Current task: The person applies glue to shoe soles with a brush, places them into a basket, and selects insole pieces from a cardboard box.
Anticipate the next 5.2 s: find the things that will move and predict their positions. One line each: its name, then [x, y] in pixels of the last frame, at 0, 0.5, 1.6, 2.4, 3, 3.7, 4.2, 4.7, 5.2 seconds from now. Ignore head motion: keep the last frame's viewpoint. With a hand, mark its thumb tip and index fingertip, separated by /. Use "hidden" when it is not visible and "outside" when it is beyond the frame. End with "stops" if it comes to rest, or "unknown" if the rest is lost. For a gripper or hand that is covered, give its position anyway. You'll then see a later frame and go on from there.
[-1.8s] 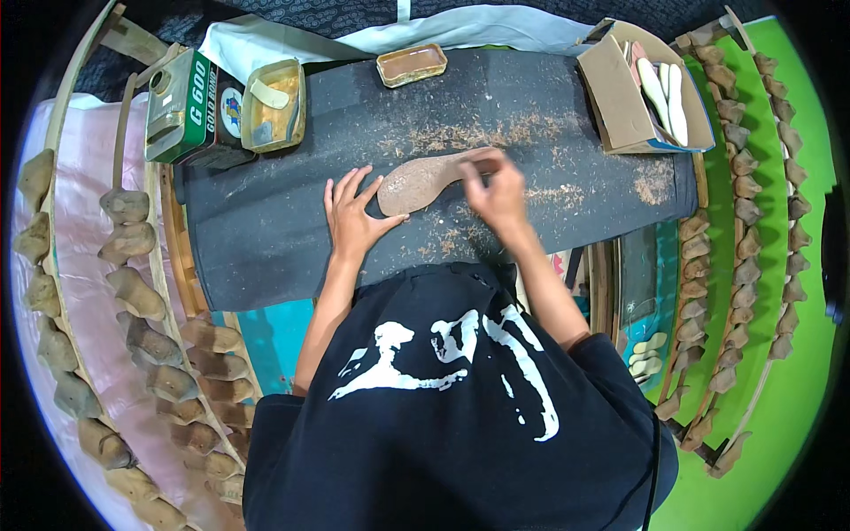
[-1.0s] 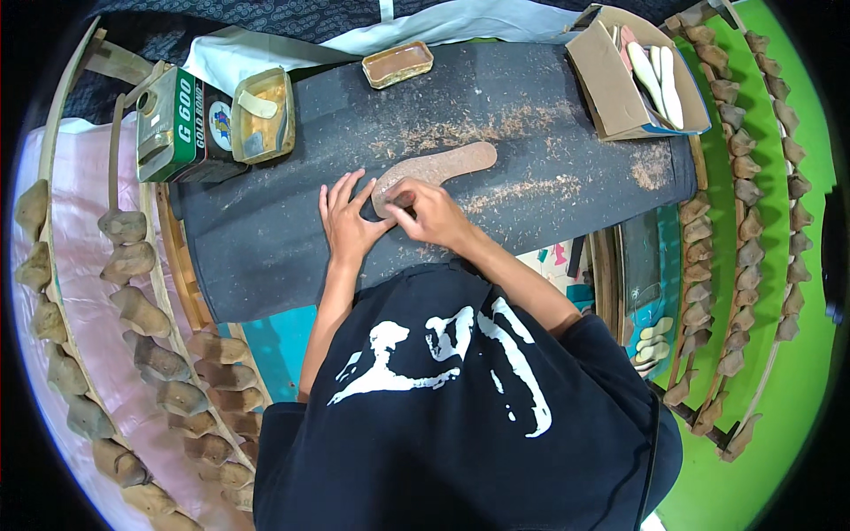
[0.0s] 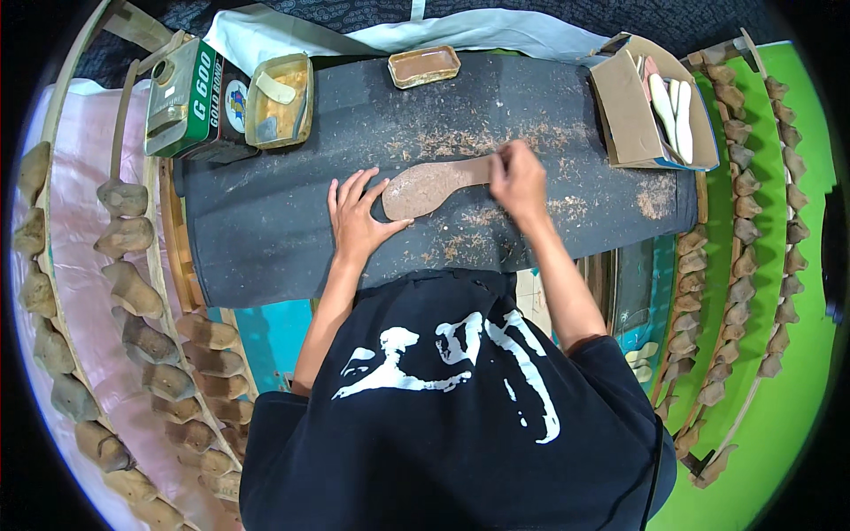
glue brush with reddish-brown handle: [505, 159] [462, 142] [381, 206] [405, 211] [441, 178] [542, 153] [494, 57] [457, 54] [439, 60]
left hand: [406, 223]/[386, 185] [408, 222]/[388, 184] [410, 214]/[386, 187] [409, 217]/[387, 187] [407, 219]/[386, 186] [404, 221]/[381, 191] [415, 178]/[382, 118] [433, 134]/[400, 84] [404, 151]/[389, 122]
right hand: [496, 158]/[501, 156] [447, 150]/[453, 144] [397, 209]/[392, 200] [420, 212]/[414, 204] [431, 192]/[431, 182] [527, 158]/[532, 154] [490, 63]/[498, 57] [456, 66]/[464, 61] [476, 95]/[488, 88]

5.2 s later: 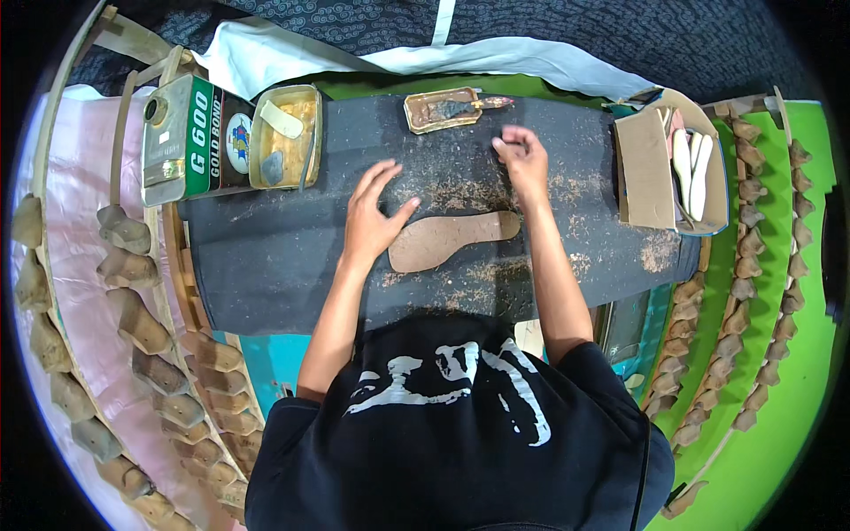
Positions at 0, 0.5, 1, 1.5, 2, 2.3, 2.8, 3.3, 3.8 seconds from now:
shoe sole, brown on one side and white on the other: [452, 235] [451, 231] [468, 269] [471, 349] [471, 426] [457, 454] [412, 473] [386, 447] [387, 442]
left hand: [413, 201]/[399, 168] [388, 247]/[382, 237] [382, 275]/[383, 254] [409, 363]/[389, 345] [443, 439]/[426, 434] [440, 466]/[427, 463] [393, 481]/[384, 477] [359, 438]/[353, 433] [365, 434]/[352, 427]
right hand: [492, 140]/[504, 130] [508, 224]/[515, 209] [536, 255]/[545, 241] [531, 301]/[533, 272] [505, 375]/[485, 359] [481, 416]/[464, 409] [442, 448]/[432, 442] [420, 446]/[418, 433] [424, 442]/[420, 428]

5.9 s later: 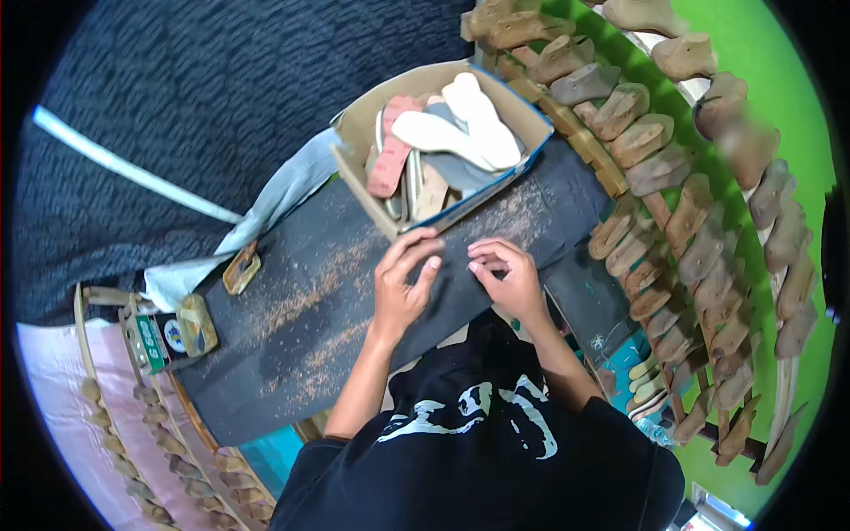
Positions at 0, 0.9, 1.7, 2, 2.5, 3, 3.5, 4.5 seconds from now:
shoe sole, tan on one side and white on the other: [486, 122] [475, 123] [326, 298] [314, 338] [307, 334] [278, 336] [273, 344] [283, 349]
left hand: [436, 257]/[438, 245] [470, 140]/[454, 130] [273, 298]/[276, 286] [283, 353]/[280, 348] [301, 356]/[290, 341] [309, 342]/[292, 319] [247, 357]/[251, 344] [294, 381]/[272, 347]
right hand: [474, 265]/[471, 254] [490, 153]/[497, 135] [368, 278]/[358, 252] [344, 311]/[346, 295] [354, 322]/[359, 305] [315, 325]/[316, 303] [316, 333]/[315, 314] [264, 245]/[269, 233]

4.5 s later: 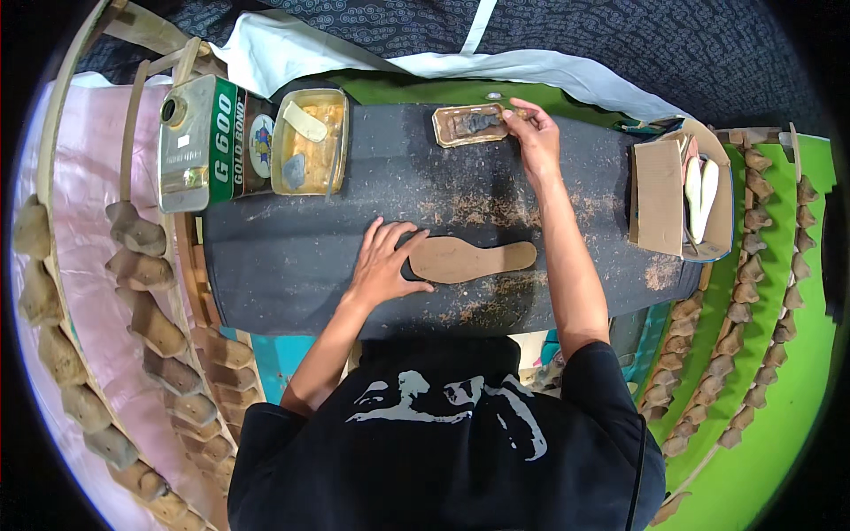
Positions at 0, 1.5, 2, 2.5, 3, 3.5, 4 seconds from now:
glue brush with reddish-brown handle: [497, 119] [447, 273] [547, 246] [510, 247] [477, 272] [539, 261] [580, 231]
left hand: [431, 287]/[424, 232] [433, 274]/[419, 231] [432, 276]/[418, 230] [432, 273]/[415, 232] [445, 275]/[427, 233] [468, 274]/[452, 232] [466, 273]/[450, 233]
right hand: [505, 115]/[509, 103] [441, 266]/[444, 254] [529, 234]/[541, 225] [489, 243]/[496, 232] [476, 270]/[476, 257] [514, 250]/[521, 241] [561, 216]/[573, 211]

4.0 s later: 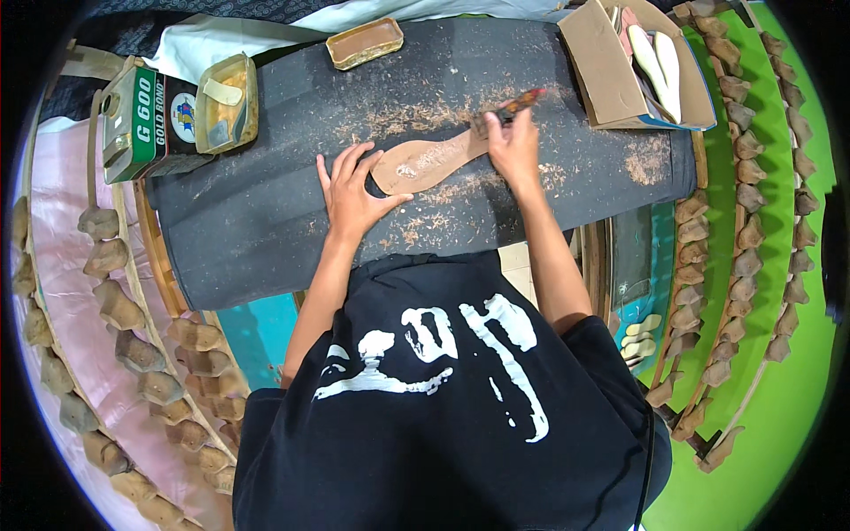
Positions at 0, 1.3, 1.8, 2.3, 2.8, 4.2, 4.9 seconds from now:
glue brush with reddish-brown handle: [510, 109] [518, 137] [471, 134] [416, 145] [388, 139] [418, 188] [444, 149]
right hand: [497, 112]/[510, 106] [492, 143]/[498, 140] [445, 148]/[449, 139] [404, 154]/[415, 139] [383, 154]/[389, 136] [415, 196]/[415, 187] [431, 159]/[442, 156]

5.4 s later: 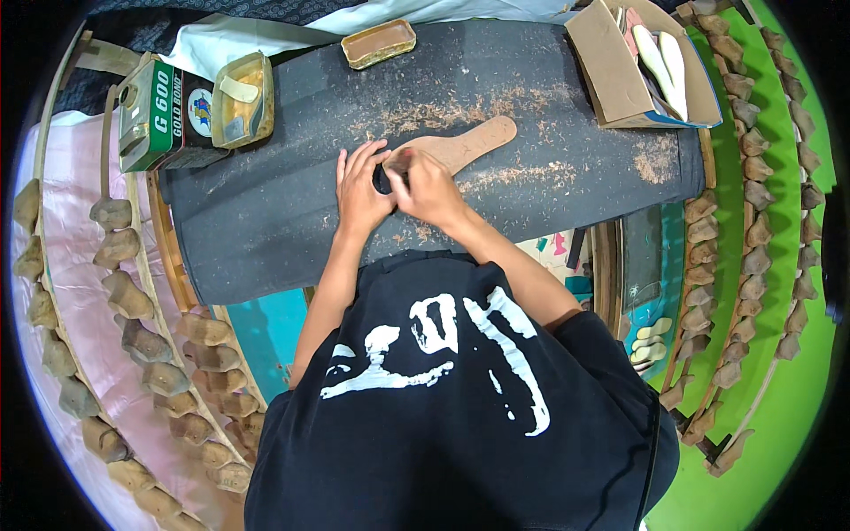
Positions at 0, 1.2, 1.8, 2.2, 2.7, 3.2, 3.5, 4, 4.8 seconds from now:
glue brush with reddish-brown handle: [396, 167] [530, 125] [539, 115] [464, 139] [414, 139] [482, 114] [530, 116] [540, 104] [451, 159]
right hand: [398, 171]/[406, 152] [517, 121]/[524, 110] [518, 120]/[522, 115] [446, 152]/[458, 149] [401, 156]/[412, 137] [463, 125]/[480, 118] [497, 121]/[512, 119] [517, 108]/[525, 104] [446, 165]/[456, 159]

